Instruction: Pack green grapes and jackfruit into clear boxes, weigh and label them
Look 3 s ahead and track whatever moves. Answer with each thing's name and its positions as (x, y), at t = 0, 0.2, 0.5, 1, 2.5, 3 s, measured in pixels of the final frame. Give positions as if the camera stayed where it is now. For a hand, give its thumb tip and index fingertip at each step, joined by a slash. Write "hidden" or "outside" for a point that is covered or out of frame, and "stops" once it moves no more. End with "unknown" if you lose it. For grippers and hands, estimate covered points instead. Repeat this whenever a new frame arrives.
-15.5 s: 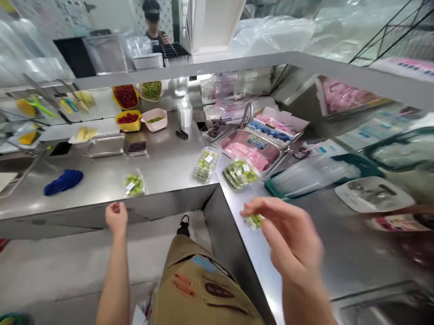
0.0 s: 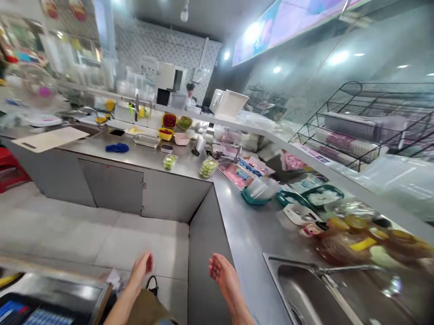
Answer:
right hand: (217, 254)/(215, 258) (225, 216)/(223, 220) (223, 178)/(222, 182) (216, 166)/(217, 170) unknown

